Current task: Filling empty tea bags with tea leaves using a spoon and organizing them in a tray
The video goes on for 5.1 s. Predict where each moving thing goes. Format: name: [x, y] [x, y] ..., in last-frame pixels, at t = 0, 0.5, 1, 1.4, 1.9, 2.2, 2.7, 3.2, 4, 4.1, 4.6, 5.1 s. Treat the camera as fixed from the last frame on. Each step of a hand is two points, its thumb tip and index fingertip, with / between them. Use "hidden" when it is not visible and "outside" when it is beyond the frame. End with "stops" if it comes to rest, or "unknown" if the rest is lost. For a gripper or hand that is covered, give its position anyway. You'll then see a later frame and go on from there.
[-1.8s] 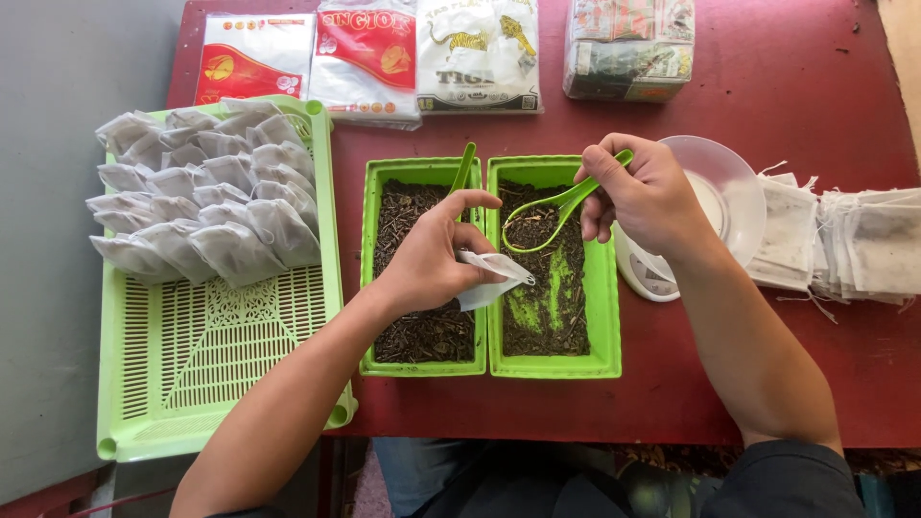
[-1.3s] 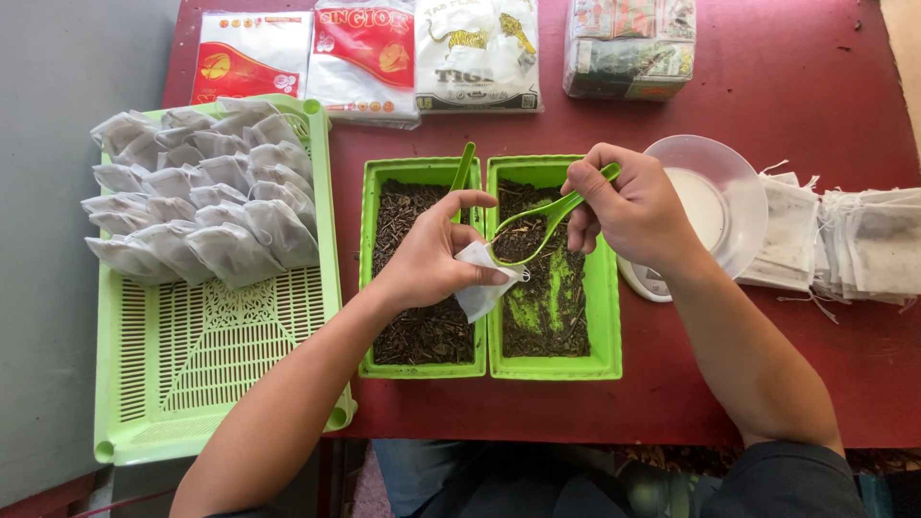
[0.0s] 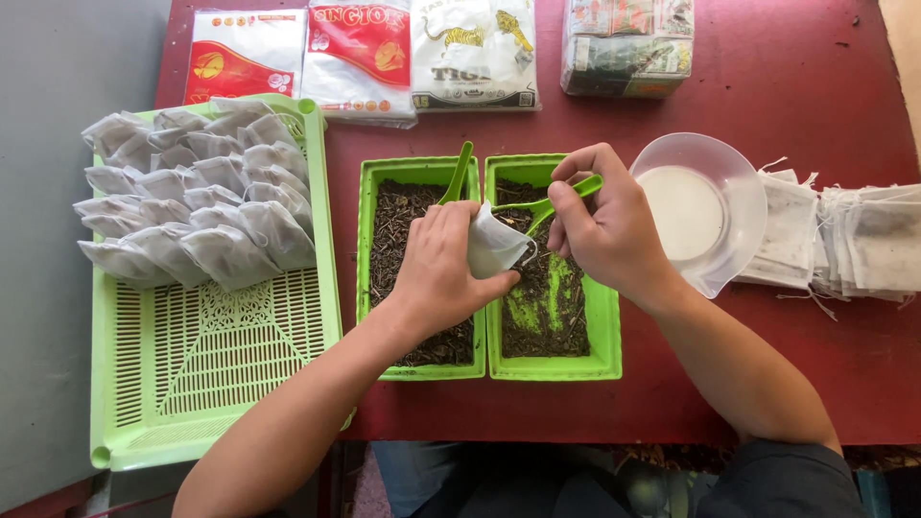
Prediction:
green plastic spoon: [544, 206] [522, 244] [494, 239] [525, 216] [537, 226] [542, 229] [579, 185] [521, 226] [562, 196] [562, 195] [565, 189] [578, 184]
white drawstring tea bag: [494, 245] [489, 251] [469, 236] [466, 233] [471, 235] [471, 236] [479, 244] stops
left hand: [510, 280]/[481, 213] [509, 266]/[497, 234] [497, 250]/[483, 198] [506, 248]/[484, 210] [506, 247]/[489, 218] [506, 248]/[490, 219] [511, 258]/[498, 229] [516, 260]/[497, 219] [514, 254]/[495, 223] [507, 255]/[496, 219] [510, 256]/[491, 219] [509, 258]/[486, 217]
right hand: [559, 188]/[554, 182] [514, 247]/[508, 240] [513, 290]/[503, 275] [542, 258]/[535, 237] [571, 199]/[584, 198] [549, 192]/[543, 201] [610, 138]/[600, 150] [547, 260]/[535, 251] [576, 179]/[574, 176] [577, 186]/[574, 178] [591, 169]/[597, 145] [501, 256]/[487, 253]

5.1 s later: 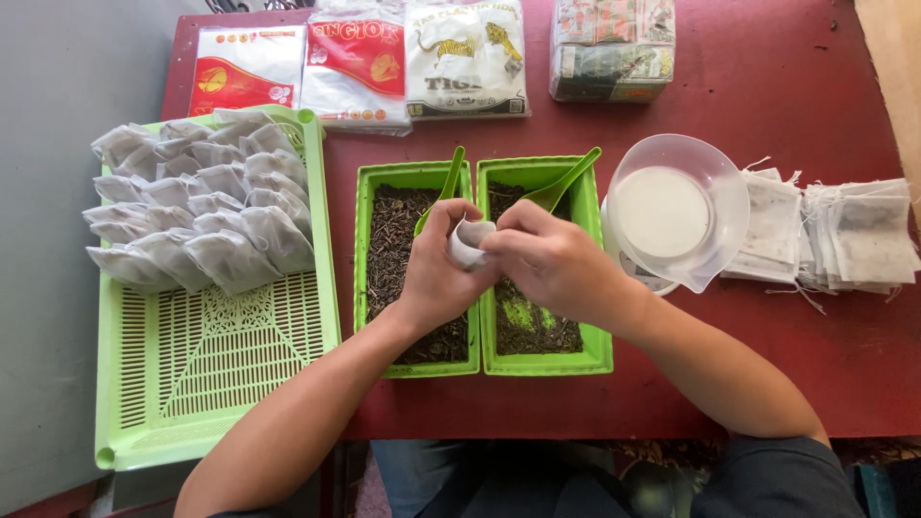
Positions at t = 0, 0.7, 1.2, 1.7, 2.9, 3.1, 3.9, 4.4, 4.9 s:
white drawstring tea bag: [469, 245] [504, 238] [494, 224] [498, 224] [696, 174] [679, 172] [662, 162] stops
left hand: [501, 259]/[478, 219] [511, 265]/[501, 230] [509, 268]/[503, 235] [497, 239]/[501, 234] [680, 202]/[665, 195] [668, 185]/[653, 179] [658, 146]/[654, 117] [615, 282]/[615, 231] [554, 282]/[555, 230]
right hand: [492, 255]/[479, 253] [513, 253]/[506, 234] [500, 261]/[502, 249] [503, 251]/[496, 232] [722, 173]/[734, 163] [704, 172]/[713, 159] [712, 160]/[727, 119] [545, 272]/[536, 260] [503, 288]/[500, 263]

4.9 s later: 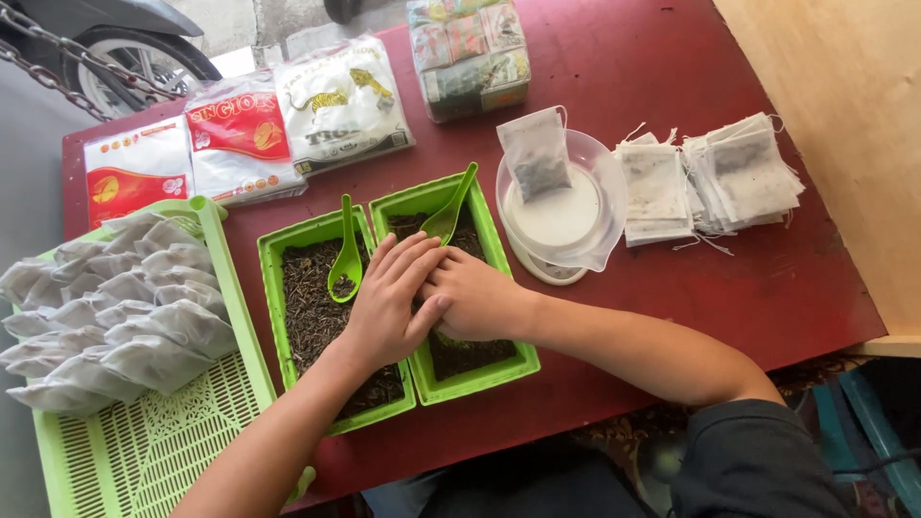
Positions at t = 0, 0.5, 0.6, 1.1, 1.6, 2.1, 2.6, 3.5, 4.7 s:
white drawstring tea bag: [535, 154] [535, 154] [535, 154] [535, 154] [535, 154] [535, 154] [535, 154] [535, 154] [531, 135]
left hand: [454, 300]/[447, 248] [453, 299]/[443, 252] [451, 299]/[442, 256] [440, 282]/[428, 242] [432, 270]/[419, 232] [429, 265]/[416, 229] [423, 261]/[406, 225] [415, 256]/[395, 222] [517, 183]/[524, 155]
right hand: [425, 313]/[415, 290] [429, 318]/[415, 291] [425, 320]/[410, 291] [412, 306]/[395, 274] [408, 297]/[390, 263] [412, 292]/[393, 258] [402, 295]/[385, 246] [411, 286]/[384, 226] [520, 202]/[516, 189]

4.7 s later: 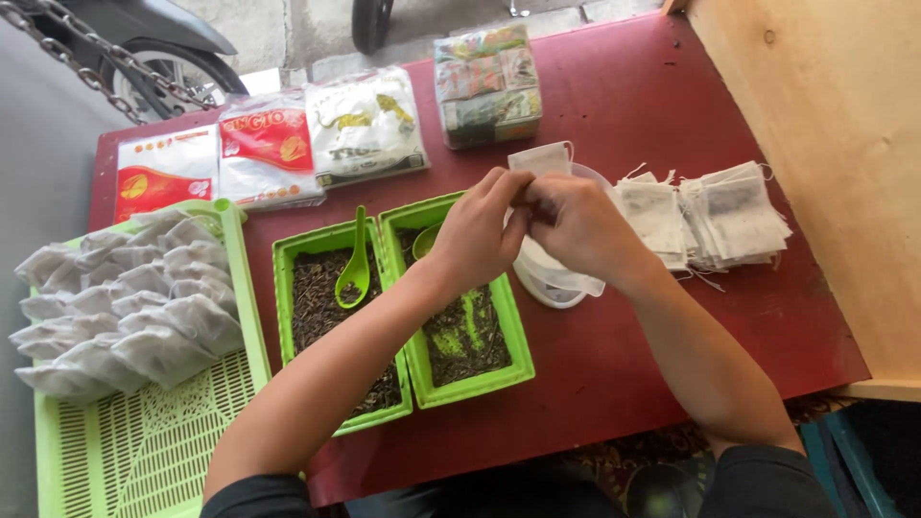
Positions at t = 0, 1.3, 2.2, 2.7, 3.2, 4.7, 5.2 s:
white drawstring tea bag: [540, 168] [505, 224] [383, 266] [392, 289] [385, 294] [386, 303] [390, 304]
left hand: [525, 209]/[534, 184] [502, 206]/[507, 199] [392, 293]/[375, 255] [357, 277]/[360, 262] [360, 277]/[366, 277] [359, 281]/[339, 324] [341, 286]/[320, 326]
right hand: [527, 227]/[524, 215] [521, 196]/[517, 197] [357, 275]/[353, 267] [366, 281]/[352, 249] [373, 283]/[368, 278] [370, 305]/[364, 305] [375, 305]/[375, 305]

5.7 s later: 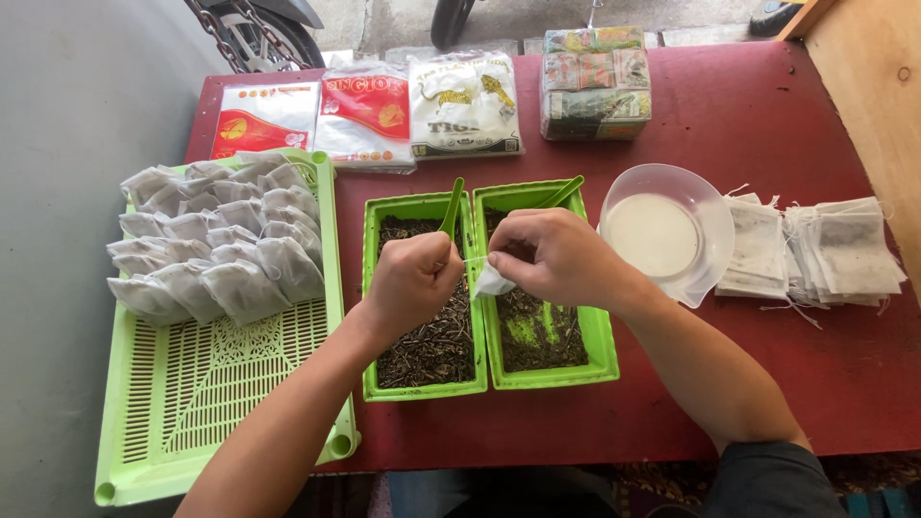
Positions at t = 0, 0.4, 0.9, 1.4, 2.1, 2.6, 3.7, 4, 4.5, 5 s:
white drawstring tea bag: [492, 278] [492, 275] [493, 275] [495, 281] [499, 249] [373, 292] [194, 326] [186, 315] [196, 316] hidden
left hand: [453, 245]/[428, 275] [474, 247]/[476, 196] [484, 253]/[485, 259] [477, 258]/[471, 275] [497, 247]/[484, 212] [372, 283]/[381, 286] [188, 347]/[192, 344] [197, 335]/[209, 325] [192, 319]/[204, 314] [216, 318]/[208, 331]
right hand: [493, 259]/[492, 260] [496, 255]/[499, 258] [492, 253]/[496, 257] [492, 264]/[490, 266] [505, 217]/[503, 220] [356, 281]/[363, 269] [189, 312]/[189, 300] [189, 309]/[162, 293] [207, 329]/[202, 319] [235, 328]/[221, 312]

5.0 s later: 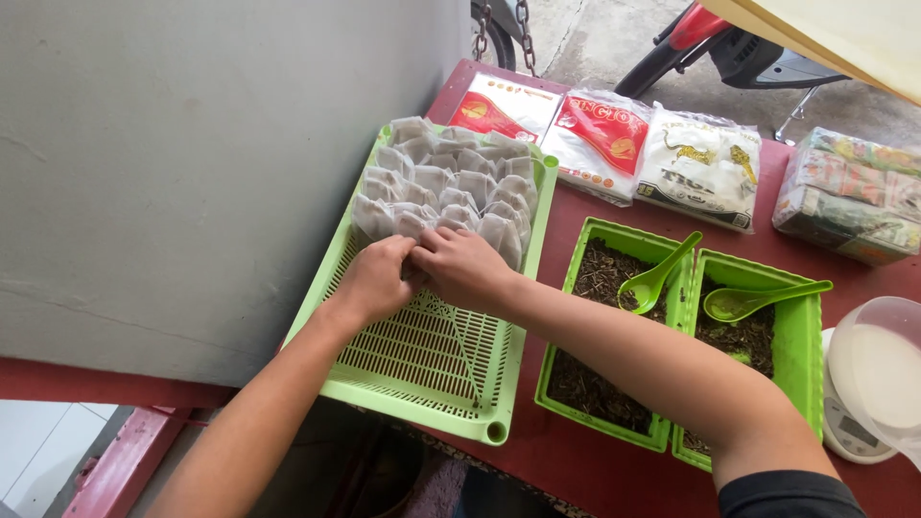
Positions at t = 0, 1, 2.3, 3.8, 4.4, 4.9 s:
white drawstring tea bag: hidden hidden outside outside outside [791, 316]
left hand: [420, 264]/[408, 272] [410, 264]/[403, 275] outside outside [903, 356]/[917, 307] [762, 313]/[763, 334]
right hand: [421, 279]/[421, 260] [427, 270]/[422, 261] outside outside outside [824, 331]/[850, 284]

